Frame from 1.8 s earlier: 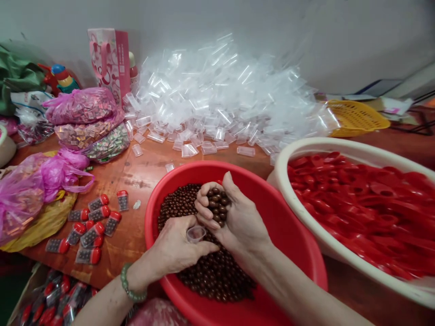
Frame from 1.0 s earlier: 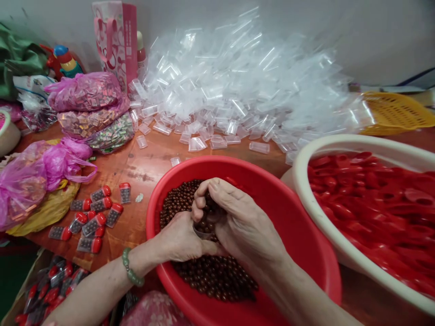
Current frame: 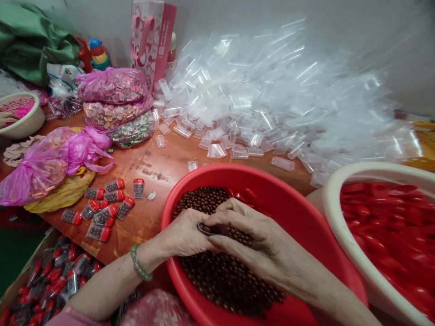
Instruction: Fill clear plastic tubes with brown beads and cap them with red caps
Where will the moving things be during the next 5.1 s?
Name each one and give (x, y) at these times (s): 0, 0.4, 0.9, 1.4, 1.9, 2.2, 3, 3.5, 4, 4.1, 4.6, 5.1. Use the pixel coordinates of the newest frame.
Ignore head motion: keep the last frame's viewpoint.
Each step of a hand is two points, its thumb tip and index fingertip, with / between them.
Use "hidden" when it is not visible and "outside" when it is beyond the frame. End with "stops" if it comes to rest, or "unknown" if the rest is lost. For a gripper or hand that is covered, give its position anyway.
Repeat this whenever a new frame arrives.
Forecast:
clear plastic tube: (205, 229) (207, 230) (204, 220) (204, 219) (200, 214) (199, 213) (191, 216) (194, 214) (201, 225) (201, 226) (203, 227) (198, 223)
handful of brown beads: (205, 228) (207, 230) (203, 219) (204, 217) (201, 211) (200, 211) (191, 214) (193, 213) (201, 226) (202, 227) (204, 227) (199, 223)
red plastic cap: hidden hidden hidden hidden (221, 198) (214, 195) (220, 211) (213, 218) (208, 214) (207, 214) (208, 212) (201, 209)
left hand: (238, 253)/(217, 247) (242, 254)/(208, 245) (220, 228)/(224, 214) (219, 227)/(221, 222) (214, 221)/(216, 215) (212, 220)/(214, 214) (210, 215)/(209, 211) (210, 220)/(210, 211) (227, 233)/(233, 217) (227, 236)/(236, 221) (231, 240)/(221, 242) (226, 234)/(229, 240)
right hand: (212, 234)/(204, 233) (214, 237)/(225, 245) (251, 218)/(244, 217) (237, 204)/(240, 207) (223, 205)/(226, 204) (216, 202)/(215, 197) (221, 213)/(217, 203) (222, 224)/(204, 202) (212, 218)/(199, 207) (211, 218)/(198, 208) (211, 214)/(201, 206) (200, 231)/(196, 201)

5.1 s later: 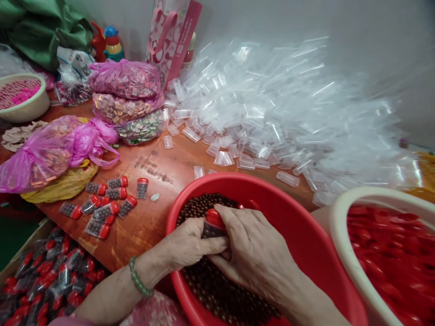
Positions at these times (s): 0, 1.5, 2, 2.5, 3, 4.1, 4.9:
clear plastic tube: (213, 232) hidden (109, 203) stops
red plastic cap: (215, 217) hidden (116, 196) stops
left hand: (247, 249)/(242, 253) (115, 194)/(104, 193) (167, 198)/(166, 191) (203, 181)/(213, 174) (206, 175)/(204, 177) (232, 213)/(232, 213) (219, 207)/(222, 202)
right hand: (210, 239)/(209, 209) (241, 172)/(237, 173) unknown

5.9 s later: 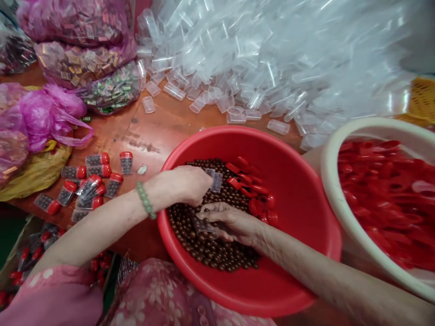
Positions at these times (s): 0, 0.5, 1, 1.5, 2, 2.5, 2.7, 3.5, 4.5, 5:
clear plastic tube: (204, 225) (217, 224) (226, 228) (223, 226) (226, 225) (223, 229) (221, 222) (219, 218) (226, 233) (233, 228)
red plastic cap: hidden hidden hidden hidden hidden hidden (257, 208) (273, 220) (279, 217) (312, 224)
left hand: (193, 197)/(198, 196) (217, 228)/(237, 207) (246, 246)/(240, 244) (257, 245)/(238, 242) (254, 249)/(253, 237) (246, 240)/(247, 232) (244, 234)/(243, 229) (265, 230)/(235, 220) (261, 247)/(264, 242) (278, 223)/(265, 206)
right hand: (197, 217)/(204, 223) (208, 211)/(201, 219) (244, 234)/(241, 226) (235, 236)/(247, 237) (271, 229)/(265, 223) (278, 224)/(259, 226) (264, 222)/(249, 224) (280, 225)/(284, 211) (274, 218)/(264, 192) (313, 236)/(300, 193)

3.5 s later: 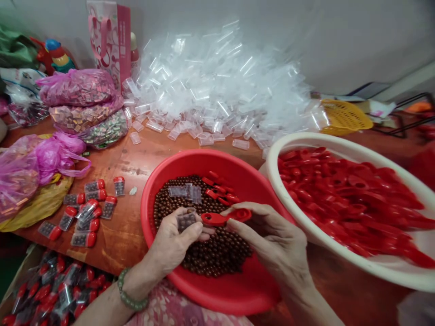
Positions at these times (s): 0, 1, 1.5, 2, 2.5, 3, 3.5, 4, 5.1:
clear plastic tube: (187, 220) (189, 229) (195, 225) (200, 220) (206, 216) (200, 222) (195, 226) (194, 227) (191, 223)
red plastic cap: (225, 217) (225, 213) (226, 211) (259, 209) (243, 212) (213, 214) (201, 216) (199, 217) (196, 214)
left hand: (211, 222)/(202, 222) (209, 234)/(215, 232) (223, 217)/(221, 208) unknown
right hand: (229, 220)/(231, 210) (225, 215)/(212, 196) (230, 219)/(219, 192) (268, 218)/(245, 202) (245, 218)/(239, 202) (218, 220)/(209, 203) (203, 227)/(192, 206) (202, 224)/(189, 207) (188, 234)/(191, 202)

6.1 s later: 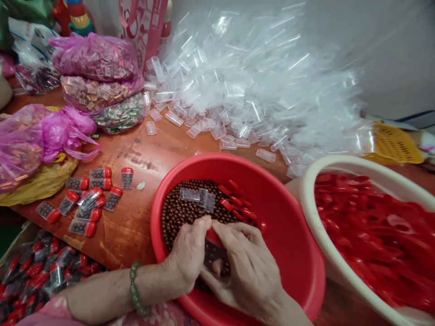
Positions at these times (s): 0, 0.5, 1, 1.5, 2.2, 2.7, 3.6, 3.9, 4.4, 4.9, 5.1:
clear plastic tube: (213, 253) (100, 197) (82, 186) stops
red plastic cap: (213, 235) (114, 193) (91, 178) stops
clear plastic tube: (209, 202) (208, 203) (202, 194) (195, 216) (199, 241) (196, 244) (207, 237) (207, 249) (201, 228) (193, 221) (195, 222)
left hand: (205, 218)/(218, 236) (106, 195)/(118, 200) (143, 206)/(140, 186) (169, 220)/(178, 215) (199, 251)/(201, 229) (208, 251)/(215, 245) (228, 252)/(225, 239) (236, 274)/(229, 250) (234, 263)/(219, 230) (217, 252)/(211, 216) (224, 255)/(211, 217)
right hand: (199, 253)/(209, 220) (208, 195)/(205, 188) (194, 199)/(196, 191) (184, 219)/(192, 224) (187, 226)/(192, 234) (213, 251)/(205, 250) (250, 233)/(239, 238) (246, 227)/(238, 232) (247, 226)/(238, 231) (247, 217)/(239, 222) (275, 214)/(263, 210)

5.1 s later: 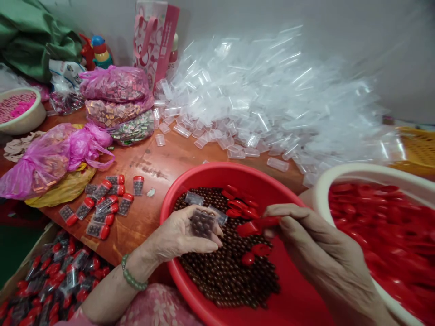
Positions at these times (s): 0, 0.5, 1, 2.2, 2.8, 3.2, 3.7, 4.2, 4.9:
clear plastic tube: (202, 224) (201, 221) (203, 224) (215, 235) (216, 233) (214, 233) (212, 238) (207, 236) (203, 232)
red plastic cap: (258, 225) (241, 232) (235, 242) (232, 227) (232, 224) (253, 226) (220, 226) (214, 224) (208, 222)
left hand: (226, 251)/(217, 219) (229, 238)/(214, 223) (236, 250)/(219, 226) (239, 242)/(230, 247) (239, 240)/(233, 243) (238, 247)/(232, 239) (243, 255)/(241, 248) (224, 244)/(226, 249) (221, 241)/(224, 240)
right hand: (279, 217)/(268, 215) (267, 230)/(256, 230) (246, 228)/(243, 225) (231, 234)/(230, 231) (237, 231)/(232, 225) (258, 233)/(251, 224) (226, 231)/(225, 230) (205, 244)/(213, 214) (201, 239)/(204, 210)

